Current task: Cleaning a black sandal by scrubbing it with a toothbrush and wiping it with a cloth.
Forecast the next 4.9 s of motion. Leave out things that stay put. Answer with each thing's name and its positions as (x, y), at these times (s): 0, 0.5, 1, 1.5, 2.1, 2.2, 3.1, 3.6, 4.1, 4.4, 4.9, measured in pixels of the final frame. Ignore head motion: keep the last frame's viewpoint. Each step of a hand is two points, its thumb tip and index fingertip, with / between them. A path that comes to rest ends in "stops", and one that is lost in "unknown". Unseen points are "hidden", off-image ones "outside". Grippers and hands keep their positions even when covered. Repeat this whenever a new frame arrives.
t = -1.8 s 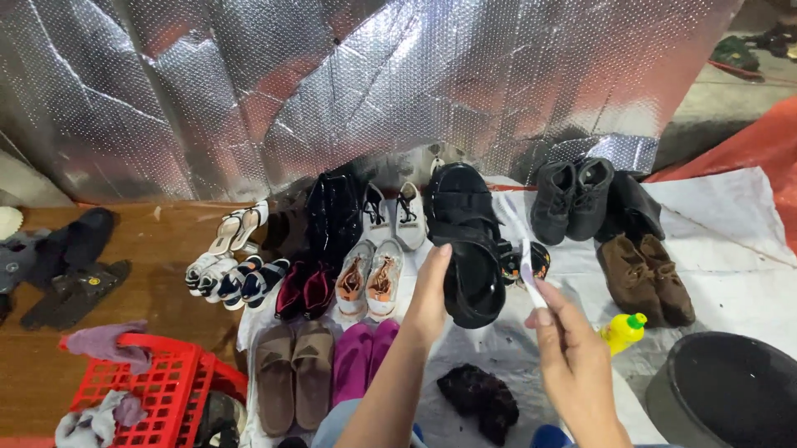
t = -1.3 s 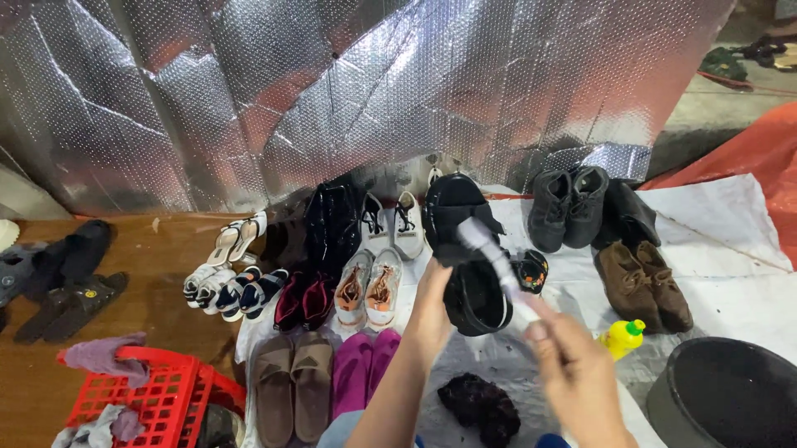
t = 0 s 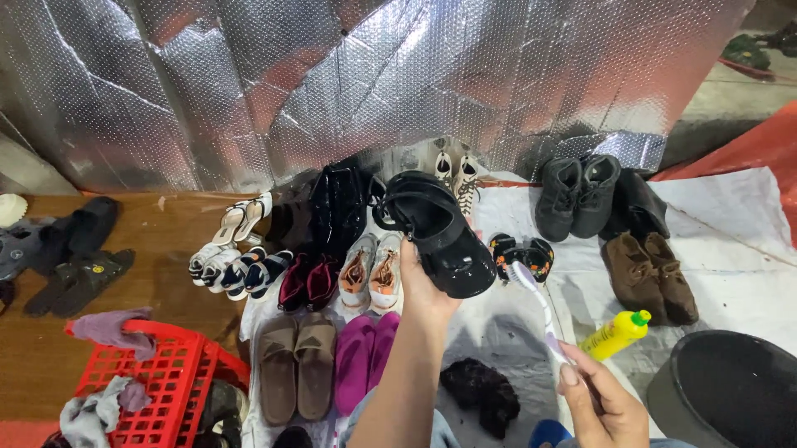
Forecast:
black strapped sandal: (438, 235) (463, 241) (452, 235) (450, 234) (453, 220) (457, 224) (460, 223) (470, 223) (477, 230) (452, 229) (416, 232)
white and purple toothbrush: (547, 317) (518, 266) (518, 276) (513, 278) (498, 309) (505, 273) (493, 231) (488, 240) (488, 233) (479, 266) (486, 307)
left hand: (414, 230)/(450, 217) (426, 224)/(465, 213) (418, 231)/(462, 217) (423, 227)/(456, 218) (426, 229)/(422, 214) (432, 229)/(428, 212) (437, 233)/(428, 211) (448, 237)/(437, 213) (447, 236)/(443, 217) (426, 238)/(427, 217) (395, 237)/(425, 226)
right hand: (565, 374)/(559, 349) (547, 319)/(537, 295) (543, 337)/(536, 310) (545, 327)/(538, 300) (536, 361)/(525, 325) (542, 330)/(532, 298) (508, 295)/(503, 260) (505, 301)/(504, 268) (515, 289)/(514, 254) (513, 323)/(505, 285) (519, 359)/(513, 323)

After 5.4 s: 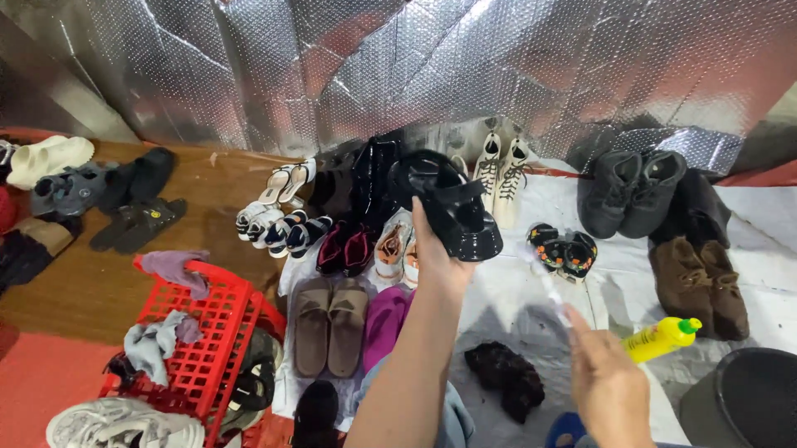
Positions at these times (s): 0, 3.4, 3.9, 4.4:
black strapped sandal: (447, 207) (543, 213) (508, 206) (515, 223)
left hand: (415, 199)/(455, 187) (523, 213)/(538, 201) (500, 211)/(515, 191) (506, 230)/(509, 211)

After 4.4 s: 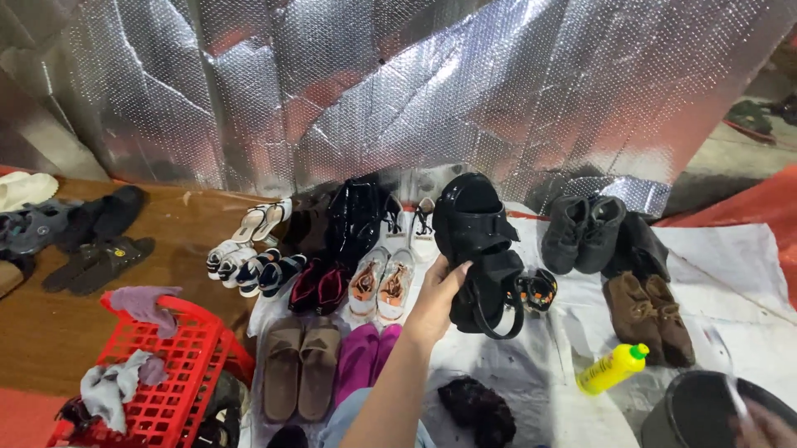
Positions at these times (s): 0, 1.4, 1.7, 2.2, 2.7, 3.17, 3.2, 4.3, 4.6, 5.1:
black strapped sandal: (479, 255) (515, 276) (510, 276) (513, 281) (464, 252) (434, 243) (437, 243) (479, 257) (453, 243) (455, 245)
white and purple toothbrush: hidden (575, 238) (579, 242) (574, 238) (606, 238) (519, 286) (517, 285) (509, 269) (586, 265) (515, 269)
left hand: (471, 261)/(474, 245) (513, 277)/(515, 276) (509, 275)/(509, 273) (512, 276)/(512, 274) (441, 239)/(471, 232) (401, 236)/(428, 221) (407, 235)/(434, 221) (451, 239)/(490, 237) (415, 229)/(457, 222) (433, 237)/(471, 232)

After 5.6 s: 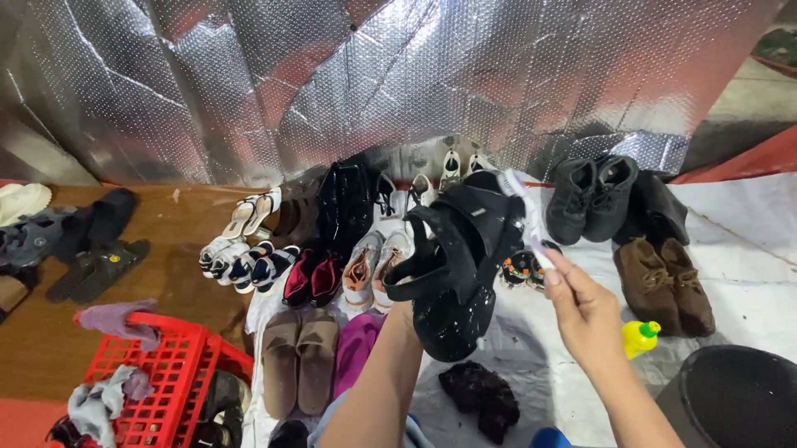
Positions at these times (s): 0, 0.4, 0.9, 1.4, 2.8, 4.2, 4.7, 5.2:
black strapped sandal: (460, 261) (422, 244) (470, 274) (441, 252) (464, 257) (477, 261) (483, 261) (471, 244)
white and purple toothbrush: (533, 224) (487, 279) (551, 226) (510, 262) (538, 241) (494, 263) (515, 247) (541, 252)
left hand: (396, 254)/(430, 250) (381, 265)/(411, 264) (386, 265)/(413, 267) (419, 239)/(446, 242) (450, 246)/(436, 224) (466, 273)/(444, 233) (468, 276)/(454, 237) (453, 270)/(459, 236)
right hand: (549, 279)/(544, 252) (524, 320)/(509, 295) (567, 280)/(561, 257) (542, 312)/(531, 285) (558, 297)/(547, 274) (534, 307)/(524, 280) (544, 293)/(537, 280) (564, 298)/(557, 275)

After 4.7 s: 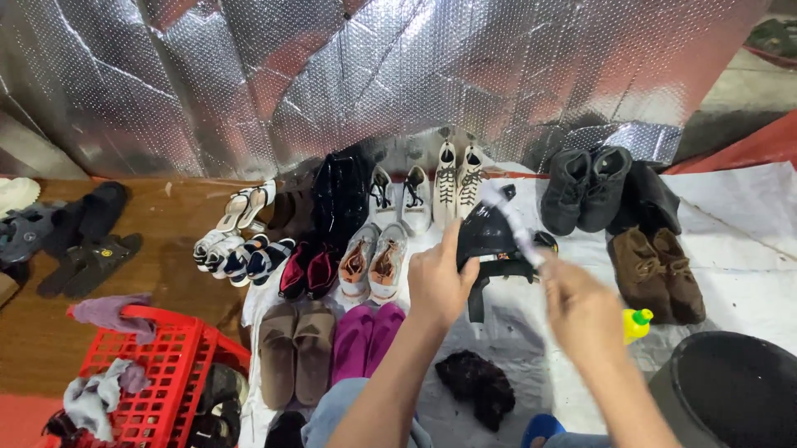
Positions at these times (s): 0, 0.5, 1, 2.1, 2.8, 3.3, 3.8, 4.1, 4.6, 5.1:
black strapped sandal: (487, 243) (475, 225) (450, 227) (367, 250) (369, 252) (410, 285) (442, 280) (460, 274) (457, 271) (468, 280)
white and purple toothbrush: (518, 229) (543, 234) (575, 232) hidden hidden (549, 391) stops
dark patterned cloth: (477, 387) (477, 387) (477, 387) (477, 387) (477, 321) (398, 242) (444, 225) (460, 212) (617, 209) (493, 201)
left hand: (472, 258)/(458, 220) (457, 252)/(463, 218) (427, 250)/(426, 212) (361, 256)/(346, 240) (356, 258)/(348, 242) (403, 288)/(387, 253) (421, 279)/(405, 243) (449, 265)/(431, 236) (448, 269)/(442, 239) (460, 278)/(456, 246)
right hand: (547, 272)/(540, 259) (567, 276)/(560, 254) (600, 275)/(594, 261) (487, 397)/(490, 367) (495, 312)/(487, 307) (445, 239)/(451, 201) (481, 192)/(484, 178) (493, 205)/(505, 184) (656, 178)/(667, 162) (504, 218)/(506, 198)

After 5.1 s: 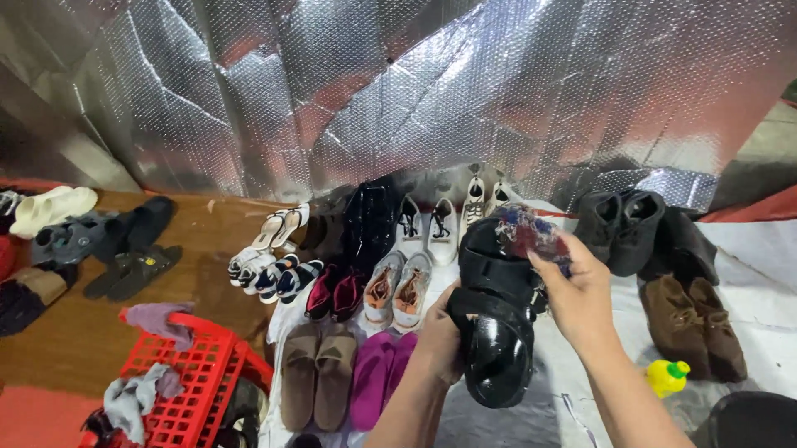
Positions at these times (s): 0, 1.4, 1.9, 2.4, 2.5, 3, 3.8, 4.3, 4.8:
black strapped sandal: (497, 311) (439, 268) (494, 256) (456, 269) (451, 268) (463, 298) (399, 253) (402, 282) (499, 325)
dark patterned cloth: (533, 236) (518, 323) (544, 333) (512, 357) (507, 351) (530, 280) (441, 296) (534, 307) (570, 284)
left hand: (489, 308)/(486, 277) (434, 267)/(432, 260) (451, 270)/(447, 241) (415, 256)/(400, 234) (409, 255)/(385, 241) (478, 285)/(428, 241) (387, 249)/(363, 237) (352, 253)/(394, 248) (507, 321)/(501, 269)
right hand: (536, 253)/(539, 234) (517, 336)/(520, 293) (538, 314)/(551, 267) (512, 312)/(510, 295) (502, 310)/(507, 306) (535, 266)/(541, 246) (481, 330)/(435, 329) (542, 303)/(526, 277) (569, 288)/(567, 262)

